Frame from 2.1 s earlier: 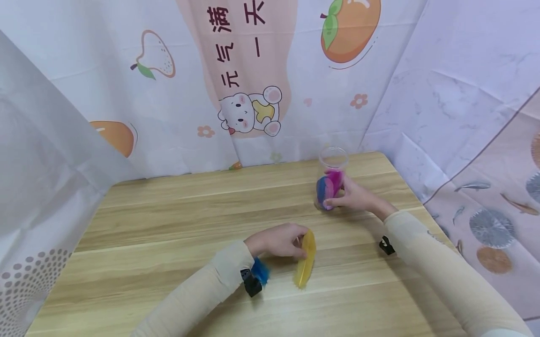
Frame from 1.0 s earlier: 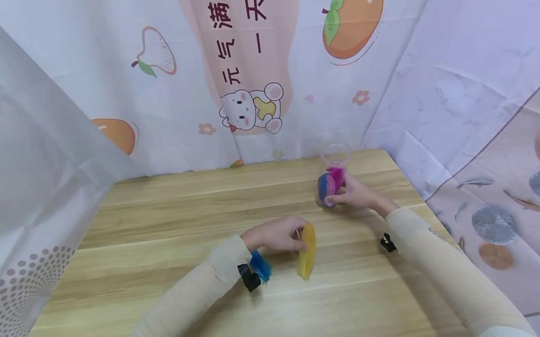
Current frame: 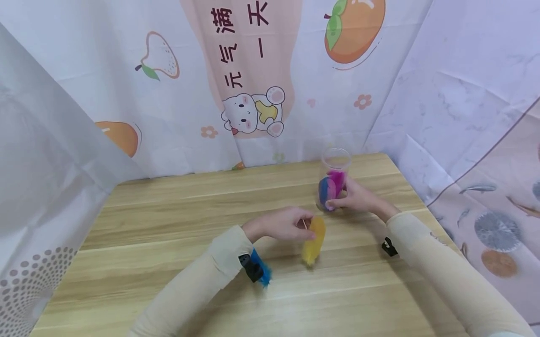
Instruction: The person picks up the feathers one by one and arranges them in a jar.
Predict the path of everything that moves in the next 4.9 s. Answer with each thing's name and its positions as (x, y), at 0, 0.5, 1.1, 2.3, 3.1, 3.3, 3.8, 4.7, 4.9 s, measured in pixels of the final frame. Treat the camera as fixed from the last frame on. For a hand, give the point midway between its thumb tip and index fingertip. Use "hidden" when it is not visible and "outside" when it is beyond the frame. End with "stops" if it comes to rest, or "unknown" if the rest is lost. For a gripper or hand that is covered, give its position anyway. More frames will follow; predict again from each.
yellow feather: (315, 240) (318, 235) (315, 196) (324, 155) (332, 146) (334, 146) (337, 147) stops
left hand: (316, 238) (320, 232) (317, 194) (325, 148) (336, 135) (337, 136) (342, 137) stops

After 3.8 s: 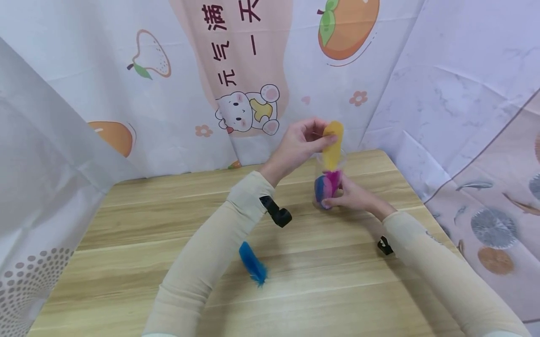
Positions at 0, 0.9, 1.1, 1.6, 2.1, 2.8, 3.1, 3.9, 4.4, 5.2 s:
yellow feather: (332, 145) (336, 146) (336, 145) (341, 143) (337, 130) (335, 141) (335, 141) (334, 143) (321, 186) (321, 186)
left hand: (335, 135) (338, 136) (338, 135) (343, 132) (338, 120) (337, 130) (336, 131) (336, 137) (332, 140) (278, 216)

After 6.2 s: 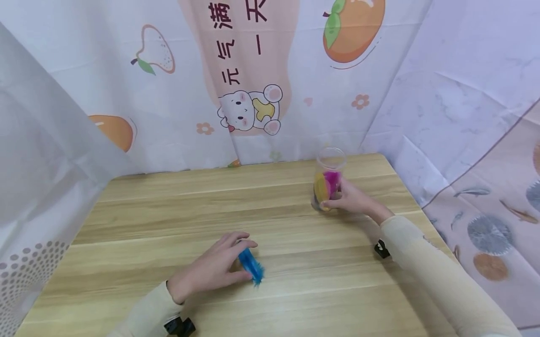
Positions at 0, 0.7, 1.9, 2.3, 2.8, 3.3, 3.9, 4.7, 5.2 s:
blue feather: (250, 263) (250, 263) (249, 262) (249, 263) (249, 266) (248, 267) (246, 268) (252, 257) (260, 234)
left hand: (251, 262) (251, 258) (247, 255) (246, 257) (246, 257) (245, 258) (242, 260) (244, 247) (250, 224)

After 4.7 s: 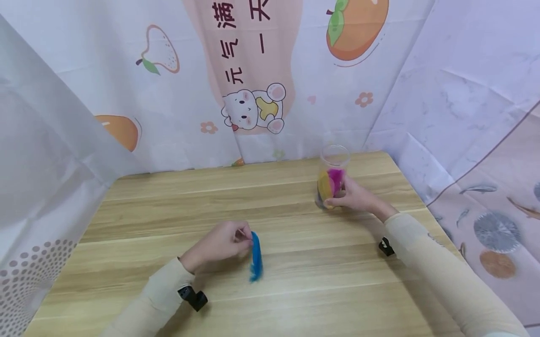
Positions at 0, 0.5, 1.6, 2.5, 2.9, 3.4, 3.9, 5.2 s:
blue feather: (256, 256) (264, 232) (277, 210) (301, 203) (319, 203) (321, 195) (317, 191) (331, 183)
left hand: (249, 245) (255, 222) (283, 197) (307, 186) (315, 186) (319, 176) (321, 170) (337, 162)

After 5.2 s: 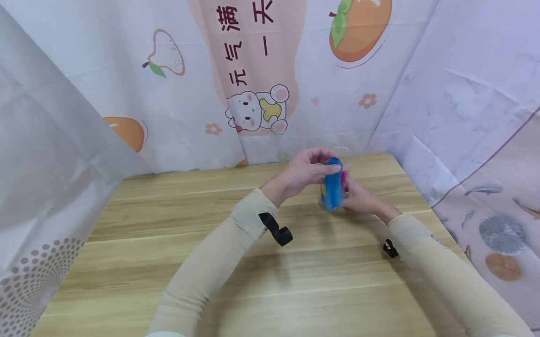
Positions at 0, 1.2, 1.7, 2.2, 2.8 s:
blue feather: (333, 183) (332, 152) (342, 145) (342, 138) (339, 135)
left hand: (339, 163) (348, 127) (345, 114) (341, 114) (337, 114)

